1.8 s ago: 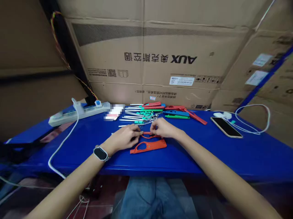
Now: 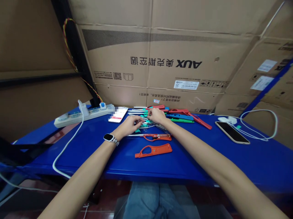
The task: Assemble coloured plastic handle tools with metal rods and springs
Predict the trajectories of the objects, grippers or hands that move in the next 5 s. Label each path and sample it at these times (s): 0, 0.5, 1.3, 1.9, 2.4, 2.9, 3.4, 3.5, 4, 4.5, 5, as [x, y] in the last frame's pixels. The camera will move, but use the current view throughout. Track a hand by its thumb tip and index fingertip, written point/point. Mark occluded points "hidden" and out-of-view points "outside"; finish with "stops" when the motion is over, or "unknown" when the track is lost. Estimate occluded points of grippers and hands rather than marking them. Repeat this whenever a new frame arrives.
small green trigger piece: hidden [151, 117] [156, 127] [155, 129] [151, 134] [151, 136] [151, 135] [151, 136] [153, 137] [155, 137] [156, 136]
left hand: [143, 122]/[144, 123] [145, 122]/[148, 118] [153, 128]/[156, 126] [151, 128]/[155, 128] [149, 132]/[151, 134] [148, 134]/[150, 135] [147, 134]/[149, 135] [147, 134]/[149, 136] [151, 135]/[152, 136] [151, 139]/[151, 139] [150, 139]/[149, 140]
right hand: [148, 118]/[148, 117] [150, 117]/[151, 117] [152, 125]/[154, 129] [154, 130]/[155, 131] [157, 131]/[157, 133] [156, 136]/[156, 136] [156, 135]/[156, 136] [156, 135]/[156, 136] [157, 135]/[157, 136] [154, 138]/[153, 137] [154, 137]/[153, 136]

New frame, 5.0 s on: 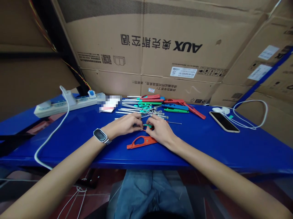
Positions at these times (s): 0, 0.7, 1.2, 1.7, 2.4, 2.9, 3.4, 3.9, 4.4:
red handle cover half: [147, 141] [147, 141] [147, 141] [147, 141] [147, 141] [147, 140] [148, 130] [155, 123] [154, 124]
left hand: [143, 129]/[142, 130] [143, 129]/[142, 131] [142, 126]/[145, 121] [142, 126]/[142, 128] [137, 126]/[145, 125] [135, 131]/[148, 124] [140, 124]/[144, 122] [144, 128]/[147, 120] [143, 132]/[145, 123]
right hand: [148, 127]/[146, 126] [148, 126]/[147, 126] [148, 128]/[147, 126] [148, 128]/[146, 126] [159, 121]/[154, 120] [155, 132]/[150, 128] [154, 132]/[151, 134] [156, 123]/[153, 119] [154, 127]/[154, 123]

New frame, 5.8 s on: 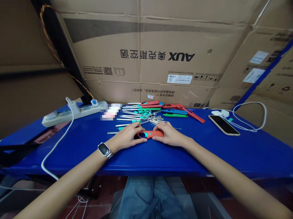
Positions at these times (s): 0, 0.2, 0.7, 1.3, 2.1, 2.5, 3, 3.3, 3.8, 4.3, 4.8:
red lighter body half with metal rod: [149, 136] [149, 136] [148, 136] [148, 137] [147, 137] [143, 138] stops
red handle cover half: [152, 134] [152, 134] [149, 135] [149, 136] [148, 135] [145, 136] stops
small green trigger piece: [146, 134] [147, 136] hidden hidden hidden [138, 135] stops
small dark purple screwdriver: hidden hidden hidden hidden hidden [142, 114] [146, 112] [146, 114] [157, 110] [162, 110] [161, 110]
left hand: [147, 140]/[145, 133] [146, 135]/[144, 134] [143, 137]/[140, 137] [145, 138]/[145, 136] [147, 135]/[147, 132] [140, 123]/[140, 123] [136, 121]/[136, 122] [135, 123]/[135, 124] [140, 123]/[141, 123] [148, 126]/[147, 124] [147, 125]/[146, 127]
right hand: [154, 138]/[155, 134] [154, 139]/[156, 135] [153, 139]/[148, 134] [154, 135]/[148, 131] [156, 127]/[157, 127] [139, 108]/[142, 109] [142, 113]/[144, 114] [142, 116]/[144, 116] [156, 109]/[157, 111] [159, 108]/[160, 109] [159, 109]/[160, 110]

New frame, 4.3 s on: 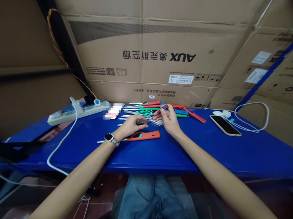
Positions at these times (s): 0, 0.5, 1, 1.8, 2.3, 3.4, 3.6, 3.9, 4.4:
small dark purple screwdriver: [163, 109] [161, 110] [164, 111] [160, 113] [157, 114] stops
left hand: [149, 126]/[148, 123] [148, 125]/[146, 126] [158, 137]/[156, 128] [153, 136]/[151, 132] [154, 121]/[153, 119] [160, 110]/[160, 112] [162, 111]/[160, 110] [160, 110]/[162, 113] [158, 109]/[159, 110]
right hand: [160, 108]/[161, 109] [159, 109]/[160, 110] [160, 110]/[163, 111] [154, 115]/[157, 116] [153, 116]/[157, 118] [155, 116]/[154, 115] [153, 116]/[160, 117] [155, 116]/[154, 117] [155, 116]/[157, 117]

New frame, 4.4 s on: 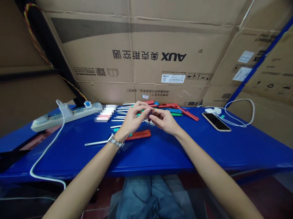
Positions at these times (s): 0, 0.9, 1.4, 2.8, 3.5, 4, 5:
left hand: [150, 109]/[153, 110] [148, 135]/[147, 133] [148, 135]/[147, 133] [148, 135]/[147, 133] [148, 135]/[148, 132] [148, 135]/[147, 132] [122, 145]/[121, 134]
right hand: [148, 117]/[150, 117] [146, 108]/[155, 111] [145, 109]/[154, 111] [149, 109]/[145, 110] [149, 109]/[147, 112] [146, 109]/[153, 112] [129, 127]/[130, 126]

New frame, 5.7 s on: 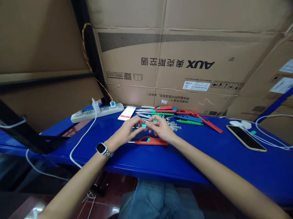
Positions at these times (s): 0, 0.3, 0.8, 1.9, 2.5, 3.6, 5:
red lighter body half with metal rod: [152, 142] [150, 141] [178, 127] [181, 145] [184, 147] [181, 141] [176, 130]
red handle cover half: [154, 141] [153, 140] [179, 127] [183, 146] [186, 150] [183, 145] [177, 131]
small green trigger piece: [148, 140] [149, 140] hidden hidden [179, 142] hidden hidden
small green collar ring: [144, 126] [133, 120] [146, 105] [150, 104] [156, 108] [167, 122] [166, 119]
left hand: [145, 126]/[144, 125] [136, 121]/[132, 121] [146, 104]/[145, 105] [152, 103]/[154, 101] [155, 106]/[157, 104] [170, 118]/[167, 120] [166, 116]/[163, 119]
right hand: [144, 124]/[148, 123] [145, 147]/[148, 140] [172, 126]/[170, 124] [168, 128]/[166, 133] [170, 128]/[168, 135] [172, 134]/[169, 126] [168, 129]/[166, 132]

